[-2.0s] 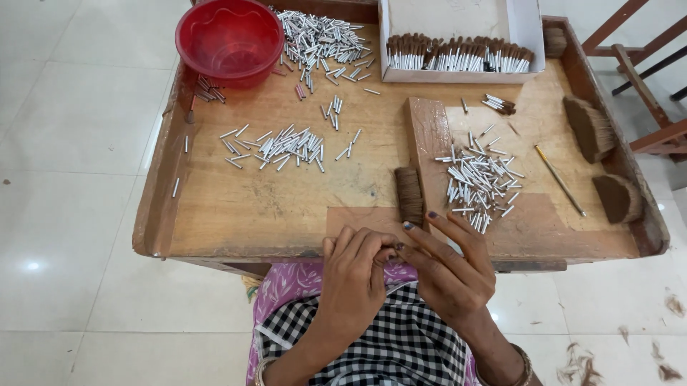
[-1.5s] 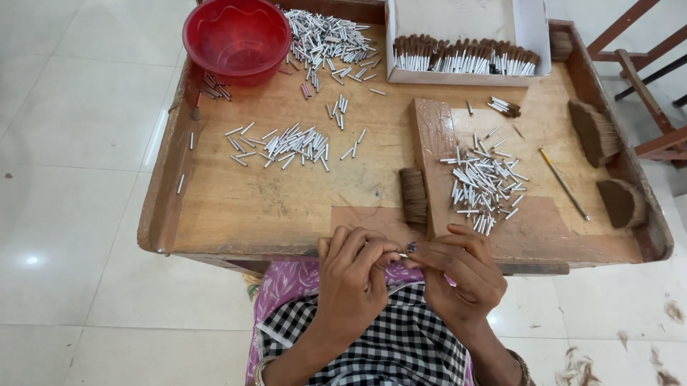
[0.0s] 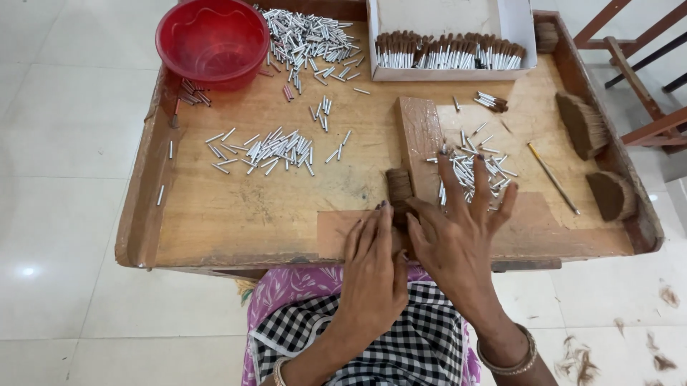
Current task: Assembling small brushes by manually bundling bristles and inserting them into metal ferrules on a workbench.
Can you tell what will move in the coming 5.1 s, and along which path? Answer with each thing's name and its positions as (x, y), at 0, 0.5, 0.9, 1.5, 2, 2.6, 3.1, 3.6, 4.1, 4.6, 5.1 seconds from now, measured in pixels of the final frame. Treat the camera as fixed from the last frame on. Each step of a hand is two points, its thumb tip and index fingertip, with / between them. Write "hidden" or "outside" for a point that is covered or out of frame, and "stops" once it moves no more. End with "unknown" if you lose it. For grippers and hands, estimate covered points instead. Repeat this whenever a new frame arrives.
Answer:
silver metal ferrule: hidden hidden hidden hidden (315, 185) (400, 258) (385, 256) (384, 255) (387, 261) (367, 267) (370, 272)
tuft of brown bristles: hidden (408, 214) (421, 239) (401, 250) (404, 244) (412, 255) (393, 257) (396, 254) (399, 260) (387, 264) (391, 271)
left hand: (401, 257)/(385, 207) (399, 222)/(397, 205) (413, 232)/(410, 228) (396, 251)/(394, 246) (309, 182)/(308, 179) (388, 258)/(388, 258) (381, 252)/(376, 251) (368, 252)/(369, 253) (368, 264)/(370, 258) (382, 269)/(374, 266) (385, 279)/(379, 267)
right hand: (410, 218)/(416, 205) (415, 226)/(416, 217) (436, 240)/(438, 217) (426, 254)/(410, 244) (426, 245)/(412, 238) (432, 256)/(421, 253) (406, 258)/(401, 248) (404, 254)/(396, 232) (412, 258)/(403, 254) (418, 260)/(401, 248) (420, 264)/(400, 260)

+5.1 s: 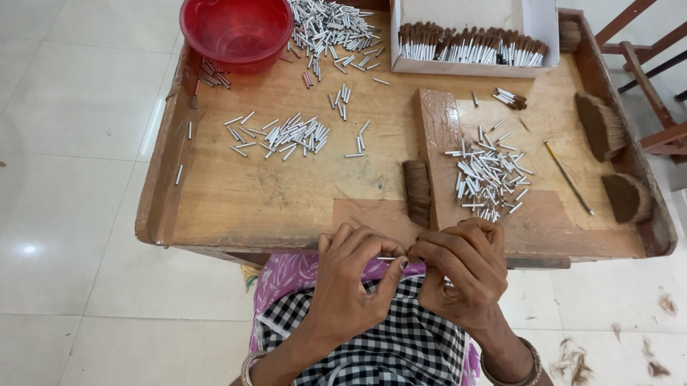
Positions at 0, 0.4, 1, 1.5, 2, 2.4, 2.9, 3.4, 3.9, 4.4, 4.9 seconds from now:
silver metal ferrule: (386, 258) (381, 257) (373, 240) (399, 242) (405, 257) hidden hidden hidden hidden hidden hidden
tuft of brown bristles: (408, 257) (404, 255) (392, 239) (413, 245) (417, 258) hidden hidden hidden hidden hidden hidden
tuft of brown bristles: hidden hidden hidden hidden hidden hidden hidden hidden (419, 211) (440, 239) (429, 247)
left hand: (401, 265)/(395, 253) (396, 265)/(390, 255) (388, 244)/(382, 242) (378, 244)/(392, 231) (384, 255)/(383, 255) (404, 239)/(399, 204) (401, 204)/(411, 169) (377, 197)/(387, 166) (415, 220)/(411, 208) (433, 237)/(432, 225) (415, 239)/(425, 238)
right hand: (436, 252)/(418, 247) (434, 248)/(420, 246) (458, 243)/(445, 230) (410, 254)/(420, 223) (430, 256)/(424, 250) (461, 239)/(467, 228) (426, 226)/(426, 210) (421, 218)/(425, 212) (424, 220)/(428, 212) (449, 249)/(459, 243) (458, 243)/(445, 239)

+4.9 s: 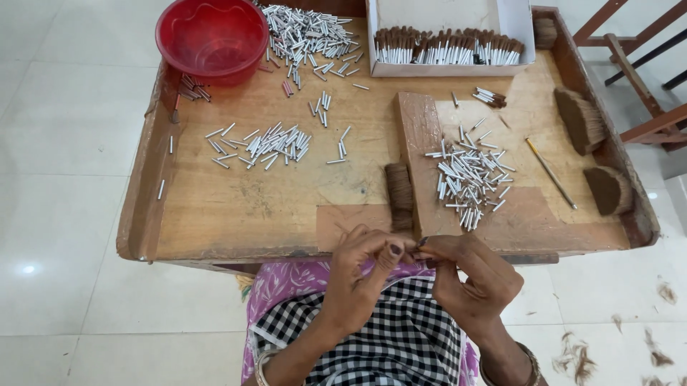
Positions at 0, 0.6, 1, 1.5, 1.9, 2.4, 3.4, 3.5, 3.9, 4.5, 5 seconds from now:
silver metal ferrule: hidden (338, 169) (406, 251) (397, 250) (391, 248) (378, 252) (371, 262) (373, 263) (374, 264) (357, 247) (364, 247)
tuft of brown bristles: (413, 252) (418, 239) (418, 252) (407, 250) (399, 248) (387, 252) (391, 259) (394, 260) (396, 261) (375, 241) (382, 247)
left hand: (399, 244)/(409, 243) (335, 172)/(328, 164) (396, 247)/(396, 246) (382, 249)/(387, 249) (379, 242)/(379, 244) (370, 254)/(375, 249) (385, 269)/(381, 259) (387, 269)/(381, 261) (387, 274)/(384, 263) (364, 249)/(361, 244) (367, 251)/(366, 246)
right hand: (443, 247)/(429, 243) (433, 241)/(424, 236) (425, 255)/(423, 246) (422, 253)/(413, 241) (412, 251)/(403, 238) (391, 251)/(390, 245) (417, 251)/(403, 246) (415, 251)/(402, 248) (429, 256)/(407, 251) (418, 246)/(418, 230) (411, 252)/(401, 233)

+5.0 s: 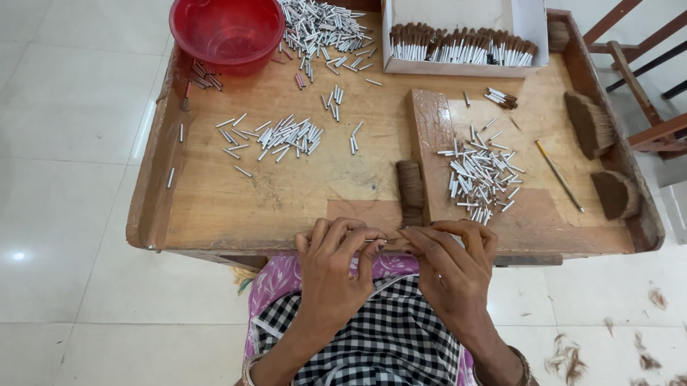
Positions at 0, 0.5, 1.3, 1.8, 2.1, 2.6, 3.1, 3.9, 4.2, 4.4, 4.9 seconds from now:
silver metal ferrule: (374, 240) (371, 231) (391, 254) (434, 231) hidden hidden hidden hidden hidden hidden hidden
tuft of brown bristles: (392, 240) (383, 232) (401, 255) (448, 236) hidden hidden hidden hidden hidden hidden hidden
tuft of brown bristles: hidden hidden hidden hidden hidden hidden (412, 208) (424, 230) (422, 246) (406, 246) (381, 234)
left hand: (376, 244)/(376, 238) (361, 237)/(374, 228) (380, 254)/(375, 259) (403, 254)/(399, 236) (385, 211)/(388, 175) (383, 202)/(395, 169) (408, 218)/(409, 199) (418, 235)/(415, 230) (410, 243)/(416, 237) (402, 245)/(400, 242) (246, 188)/(243, 174)
right hand: (420, 246)/(412, 226) (432, 247)/(422, 222) (416, 254)/(410, 246) (456, 236)/(453, 233) (417, 226)/(418, 215) (418, 223)/(419, 210) (416, 215)/(420, 207) (431, 244)/(430, 227) (454, 242)/(440, 235) (423, 245)/(413, 237) (399, 239)/(388, 231)

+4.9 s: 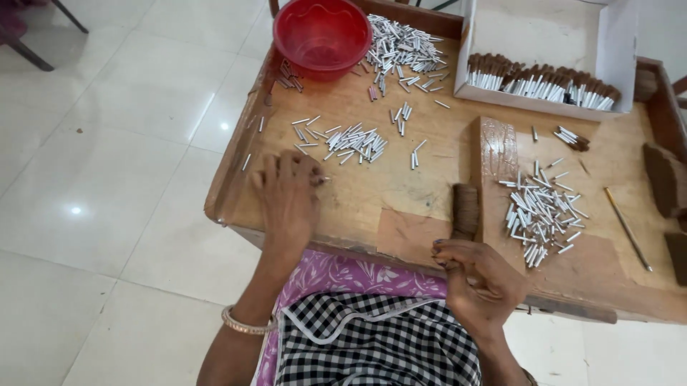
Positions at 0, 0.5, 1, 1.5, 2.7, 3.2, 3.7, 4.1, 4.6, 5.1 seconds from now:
silver metal ferrule: (323, 178) (441, 269) (441, 266) (433, 260) (379, 174) stops
tuft of brown bristles: (438, 253) (450, 268) (448, 265) (439, 261) hidden hidden hidden hidden hidden hidden
tuft of brown bristles: hidden hidden hidden hidden hidden (471, 239) (481, 253) (414, 226) (405, 229) (409, 229)
left hand: (316, 184)/(318, 171) (437, 265)/(434, 268) (428, 260)/(430, 261) (427, 258)/(424, 258) (425, 253)/(430, 219) (460, 253)/(465, 219) (457, 249)/(461, 234) (383, 239)/(386, 203) (393, 260)/(388, 220) (393, 264)/(376, 214)
right hand: (454, 262)/(446, 252) (464, 266)/(462, 265) (460, 270)/(459, 261) (453, 271)/(447, 256) (483, 261)/(491, 239) (475, 249)/(479, 239) (491, 265)/(498, 256) (420, 245)/(424, 232) (425, 249)/(428, 209) (429, 252)/(423, 212)

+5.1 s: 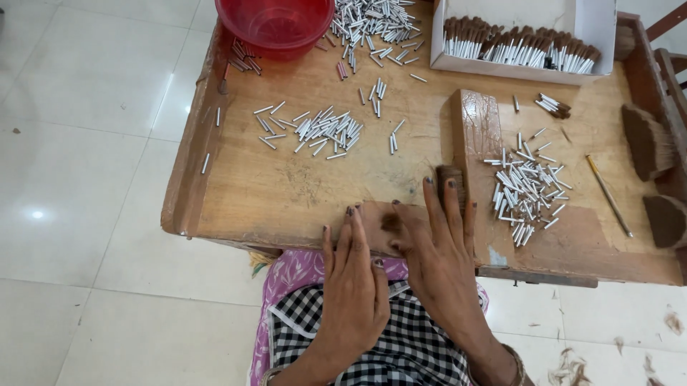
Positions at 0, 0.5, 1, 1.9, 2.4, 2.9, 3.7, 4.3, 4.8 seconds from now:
silver metal ferrule: (337, 155) (337, 155) (337, 155) (402, 225) (428, 262) (417, 260) (411, 253) (428, 269) (426, 277)
tuft of brown bristles: (391, 223) (405, 236) (428, 262) (433, 248) (445, 264) (431, 262) (427, 253) (441, 272) (437, 278)
left hand: (378, 264)/(353, 213) (396, 236)/(389, 231) (403, 248)/(402, 252) (388, 224)/(393, 221) (414, 259)/(420, 260) (403, 257)/(408, 252) (388, 265)/(404, 254) (412, 266)/(420, 267) (412, 272)/(420, 273)
right hand: (414, 246)/(403, 204) (417, 233)/(415, 229) (456, 259)/(446, 252) (443, 253)/(443, 248) (458, 262)/(453, 261) (441, 270)/(439, 258) (451, 284)/(441, 282) (445, 267)/(447, 262) (443, 277)/(442, 274)

